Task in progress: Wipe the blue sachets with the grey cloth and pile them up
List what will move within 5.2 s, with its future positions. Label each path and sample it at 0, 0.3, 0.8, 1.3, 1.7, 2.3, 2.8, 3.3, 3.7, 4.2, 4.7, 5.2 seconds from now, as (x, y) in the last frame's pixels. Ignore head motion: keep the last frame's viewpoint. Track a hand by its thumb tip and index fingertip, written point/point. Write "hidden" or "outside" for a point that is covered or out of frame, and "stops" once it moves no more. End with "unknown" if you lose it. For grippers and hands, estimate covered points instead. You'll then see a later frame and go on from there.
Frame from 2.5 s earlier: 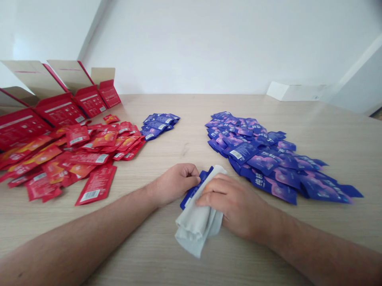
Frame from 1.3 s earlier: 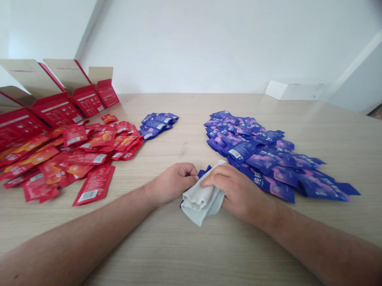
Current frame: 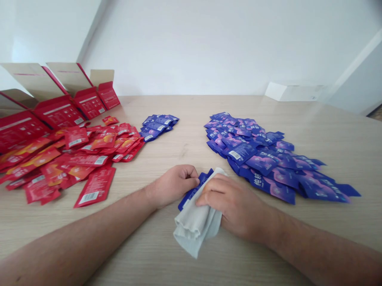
grey cloth: (197, 219) (199, 209) (196, 220) (200, 204) (200, 203) (196, 218) (201, 201) (199, 208) (197, 215) (197, 212) (201, 200) (197, 216)
blue sachet: (193, 189) (196, 184) (194, 189) (199, 180) (200, 179) (194, 189) (200, 178) (198, 181) (194, 188) (195, 186) (200, 178) (194, 189)
right hand: (207, 205)/(199, 202) (208, 202)/(200, 199) (206, 209)/(199, 206) (207, 203)/(200, 198) (208, 202)/(200, 197) (207, 208)/(199, 204) (208, 199)/(201, 196) (208, 200)/(201, 197) (207, 203)/(199, 200) (208, 203)/(199, 200) (209, 197)/(202, 193) (207, 204)/(200, 200)

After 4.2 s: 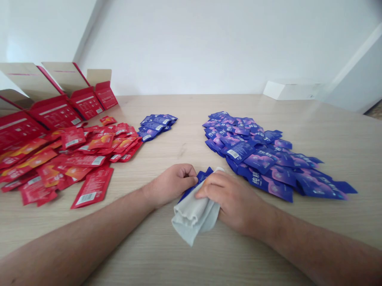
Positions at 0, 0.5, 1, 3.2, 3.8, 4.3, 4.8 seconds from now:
grey cloth: (195, 211) (200, 199) (196, 215) (210, 199) (210, 180) (209, 185) (194, 217)
blue sachet: (193, 185) (198, 177) (192, 188) (190, 185) (191, 190) (187, 190) (191, 188)
left hand: (199, 182)/(195, 185) (198, 181)/(195, 185) (199, 183)/(195, 185) (199, 180)/(202, 183) (197, 173)/(191, 180) (194, 172)/(186, 178) (199, 181)/(193, 185)
right hand: (206, 202)/(198, 199) (208, 196)/(200, 192) (206, 203)/(198, 199) (210, 198)/(204, 192) (206, 188)/(201, 179) (218, 180)/(209, 172) (203, 209)/(195, 205)

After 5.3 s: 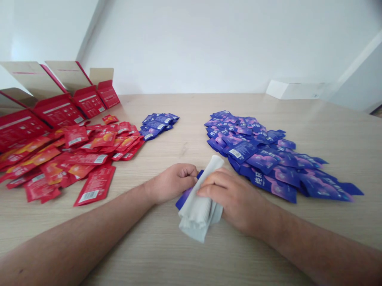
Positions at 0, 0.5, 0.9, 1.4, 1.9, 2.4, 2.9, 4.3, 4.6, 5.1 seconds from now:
grey cloth: (200, 206) (200, 207) (197, 215) (196, 222) (201, 202) (196, 226) (199, 205) (195, 221) (195, 225) (198, 208)
right hand: (208, 200)/(198, 199) (206, 203)/(196, 201) (204, 208)/(196, 206) (204, 212)/(196, 210) (208, 200)/(198, 195) (205, 213)/(196, 211) (207, 202)/(197, 199) (206, 211)/(196, 207) (205, 213)/(197, 210) (207, 204)/(198, 199)

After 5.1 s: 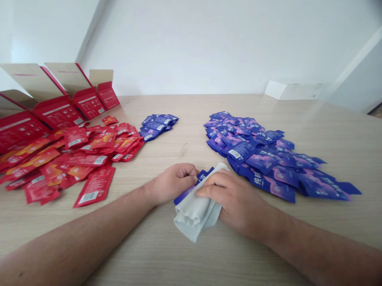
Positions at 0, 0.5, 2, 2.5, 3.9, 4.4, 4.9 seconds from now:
grey cloth: (197, 208) (199, 203) (198, 204) (193, 224) (197, 207) (193, 224) (197, 207)
right hand: (206, 204)/(197, 199) (207, 200)/(197, 194) (206, 201)/(197, 195) (204, 211)/(194, 209) (206, 202)/(197, 197) (204, 213)/(194, 209) (206, 202)/(196, 197)

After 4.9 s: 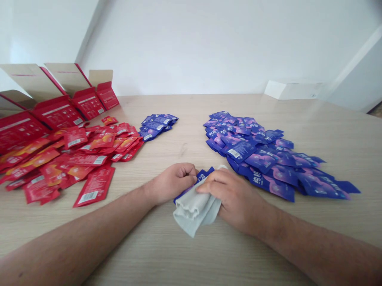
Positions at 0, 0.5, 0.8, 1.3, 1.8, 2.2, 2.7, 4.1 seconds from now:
grey cloth: (196, 206) (196, 207) (198, 201) (192, 219) (195, 209) (196, 206) (197, 205) (198, 201)
right hand: (206, 201)/(196, 196) (205, 201)/(197, 196) (206, 198)/(198, 193) (204, 208)/(194, 203) (205, 202)/(195, 197) (206, 200)/(196, 195) (207, 199)/(198, 193) (207, 197)/(199, 191)

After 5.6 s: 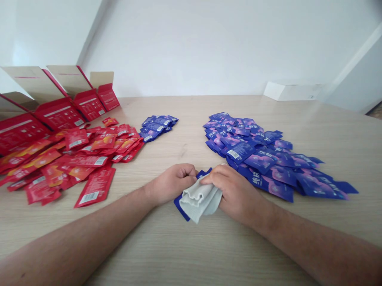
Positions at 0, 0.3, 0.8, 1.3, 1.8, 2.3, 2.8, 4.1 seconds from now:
grey cloth: (201, 198) (195, 213) (200, 205) (202, 205) (210, 211) (212, 212) (210, 213) (197, 200)
blue sachet: (187, 194) (191, 185) (156, 121) stops
blue sachet: hidden (214, 145) (214, 145) (214, 145) (214, 145) (214, 145) (189, 166) (184, 208)
left hand: (199, 180)/(195, 185) (197, 175)/(191, 179) (154, 114)/(156, 115) (177, 129)/(176, 130) (213, 140)/(211, 142) (219, 139)/(214, 142) (191, 163)/(184, 169) (191, 185)/(187, 191)
right hand: (208, 194)/(200, 188) (205, 206)/(196, 200) (212, 195)/(201, 190) (212, 195)/(203, 190) (220, 201)/(211, 196) (221, 201)/(212, 197) (220, 202)/(210, 197) (203, 199)/(195, 197)

